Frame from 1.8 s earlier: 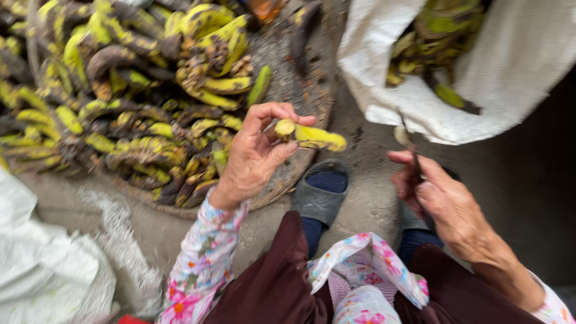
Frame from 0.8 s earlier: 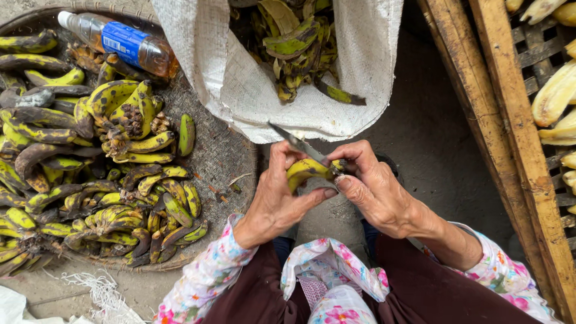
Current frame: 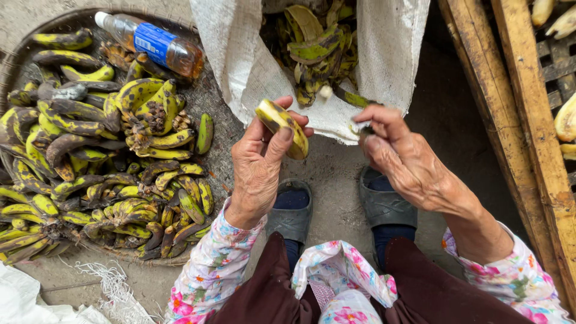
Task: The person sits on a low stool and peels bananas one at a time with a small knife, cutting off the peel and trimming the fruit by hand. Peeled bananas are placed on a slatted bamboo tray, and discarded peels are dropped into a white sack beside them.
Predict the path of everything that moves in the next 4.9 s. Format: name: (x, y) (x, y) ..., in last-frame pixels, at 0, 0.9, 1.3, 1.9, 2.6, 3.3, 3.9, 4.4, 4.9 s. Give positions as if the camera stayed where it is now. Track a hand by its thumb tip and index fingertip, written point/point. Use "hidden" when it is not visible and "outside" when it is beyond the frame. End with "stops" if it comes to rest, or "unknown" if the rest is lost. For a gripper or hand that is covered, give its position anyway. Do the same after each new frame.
small dark knife: (364, 130) (347, 140) (347, 116) (381, 101) (343, 122) (376, 123) (403, 83) (328, 182) (320, 182)
yellow spotted banana: (284, 126) (249, 87) (297, 108) (315, 127) (325, 133) (319, 145) (281, 134) (274, 132) (283, 144)
left hand: (288, 132)/(289, 103) (214, 89)/(228, 61) (269, 102)/(283, 78) (295, 124)/(313, 101) (329, 154)/(322, 113) (320, 156)/(314, 124) (259, 119)/(270, 93) (229, 109)/(249, 88) (243, 120)/(260, 111)
right hand: (369, 148)/(359, 121) (365, 155)/(350, 132) (345, 138)/(342, 103) (345, 131)/(344, 128) (324, 167)/(338, 121) (334, 142)/(337, 144) (369, 91)/(399, 39) (351, 193)/(337, 172) (340, 192)/(333, 171)

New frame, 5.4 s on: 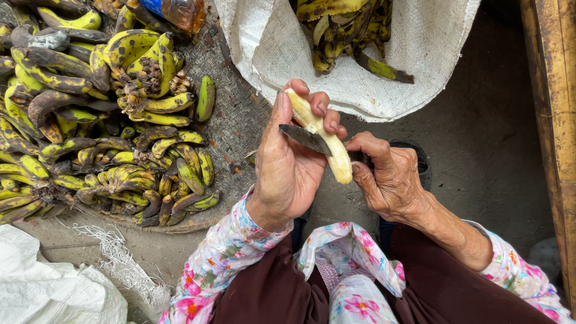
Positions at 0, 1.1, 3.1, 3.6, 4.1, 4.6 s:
small dark knife: (329, 148) (364, 121) hidden (318, 161) (350, 153) (404, 119)
dark-blotched yellow banana: (154, 135) (154, 135) (167, 132) (267, 155) (319, 146) (344, 165)
left hand: (279, 96)/(303, 92) (329, 116)/(329, 87) (172, 134)/(149, 118) (273, 157)/(276, 134) (339, 152)/(330, 126) (373, 170)/(351, 127)
right hand: (349, 163)/(354, 143) (376, 137)/(375, 120) (488, 120)/(468, 113) (344, 178)/(330, 133) (368, 170)/(368, 123) (424, 135)/(403, 118)

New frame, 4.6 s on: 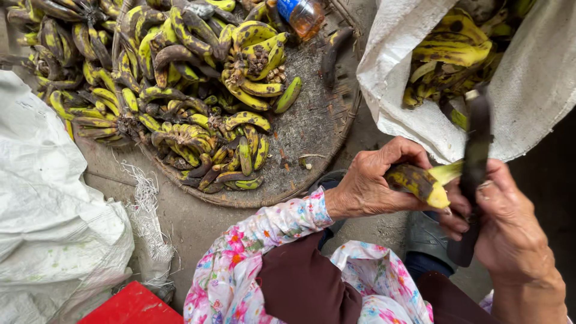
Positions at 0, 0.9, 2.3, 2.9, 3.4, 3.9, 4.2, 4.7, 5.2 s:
small dark knife: (473, 171) (446, 130) (557, 107) (413, 177) (398, 179) (379, 162) (379, 152) (424, 164) (473, 172)
dark-blotched yellow banana: (418, 184) (400, 118) (387, 136) (369, 116) (372, 129) (392, 156) (396, 157) (395, 151) (441, 179)
left hand: (434, 203)/(427, 158) (398, 126)/(396, 80) (398, 144)/(399, 91) (344, 81)/(364, 71) (347, 92)/(368, 85) (369, 110)/(392, 110) (372, 117)/(396, 117) (403, 145)/(401, 115) (406, 176)/(414, 145)
right hand: (491, 191)/(472, 171) (431, 146)/(433, 121) (534, 82)/(505, 93) (428, 199)/(419, 167) (409, 196)/(410, 166) (405, 190)/(415, 169) (404, 184)/(418, 166) (428, 178)/(442, 155) (444, 185)/(451, 160)

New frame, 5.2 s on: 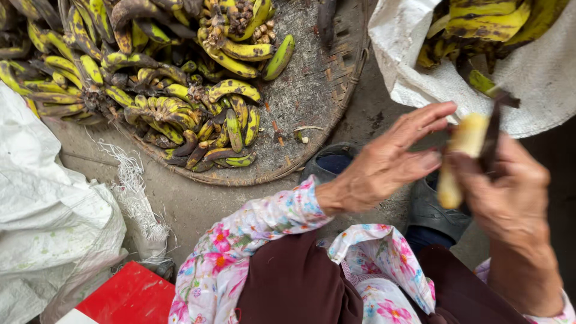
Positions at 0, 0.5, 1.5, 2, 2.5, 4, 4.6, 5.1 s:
small dark knife: (491, 144) (473, 150) (428, 166) (445, 125) (530, 145) (550, 104) (446, 111) (545, 61)
curved yellow mottled banana: (233, 88) (238, 90) (413, 135) (422, 134) (383, 67) (427, 116) (423, 107) (390, 103)
left hand: (419, 153)/(430, 117) (254, 92)/(240, 67) (423, 158)/(418, 123) (437, 166)/(435, 121) (372, 75)/(381, 52) (431, 142)/(435, 84) (426, 127)/(441, 70) (380, 72)/(399, 32)
right hand: (457, 159)/(466, 131) (566, 177)/(556, 145) (433, 190)/(463, 130) (457, 165)/(456, 127) (541, 172)/(530, 127) (466, 129)/(475, 109) (433, 137)/(452, 113) (529, 65)/(573, 18)

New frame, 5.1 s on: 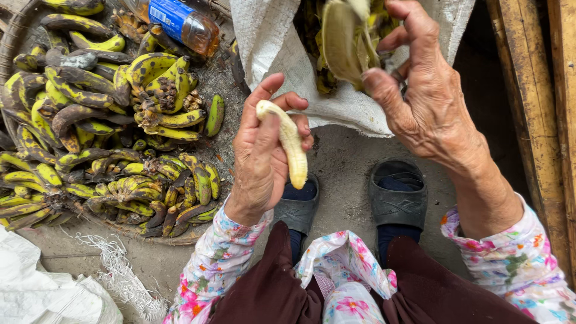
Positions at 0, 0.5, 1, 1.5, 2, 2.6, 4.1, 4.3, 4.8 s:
small dark knife: (392, 72) (330, 184) (321, 183) (308, 175) (306, 160) (340, 150) hidden (447, 162) (336, 155)
curved yellow mottled banana: (290, 137) (268, 128) (277, 140) (299, 161) (314, 162) (314, 151) hidden hidden hidden
small green banana: (203, 184) (203, 184) (203, 184) (203, 184) (203, 184) (203, 184) (203, 179) (212, 169) (292, 141)
left hand: (270, 117)/(279, 80) (211, 107)/(239, 86) (224, 116)/(253, 105) (254, 121)/(281, 122) (267, 125)/(296, 131) (317, 138)/(310, 116) (215, 173)/(197, 166) (210, 164)/(209, 147) (280, 153)/(281, 121)
right hand: (384, 78)/(394, 38) (357, 196)/(340, 176) (346, 193)/(332, 172) (337, 185)/(332, 167) (339, 175)/(340, 157) (353, 160)/(354, 139) (503, 143)/(481, 125) (439, 150)/(420, 120) (352, 178)/(338, 135)

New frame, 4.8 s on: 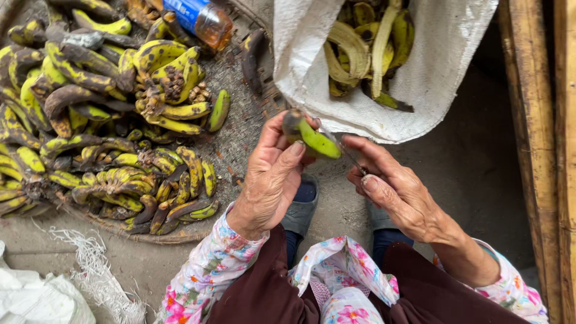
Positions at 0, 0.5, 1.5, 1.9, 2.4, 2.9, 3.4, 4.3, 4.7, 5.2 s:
small dark knife: (349, 155) (375, 143) (347, 160) (335, 142) (364, 161) (348, 177) (363, 119) (385, 123) (404, 121) (388, 104)
small green banana: (312, 137) (337, 154) (330, 166) (334, 164) (312, 158) (297, 144) (329, 125) (342, 138) (343, 141) (317, 130)
left hand: (296, 149)/(297, 118) (329, 181)/(329, 163) (341, 177)/(330, 141) (345, 178)/(331, 153) (313, 154)/(309, 145) (309, 144)/(306, 133) (339, 137)/(327, 108) (354, 153)/(342, 104) (349, 153)/(339, 112) (290, 103)/(308, 83)
right hand: (367, 178)/(351, 136) (390, 163)/(370, 126) (364, 178)/(369, 144) (359, 173)/(352, 154) (381, 174)/(360, 159) (378, 200)/(364, 178) (354, 149)/(358, 105) (366, 153)/(362, 146) (378, 148)/(370, 146) (409, 126)/(404, 95)

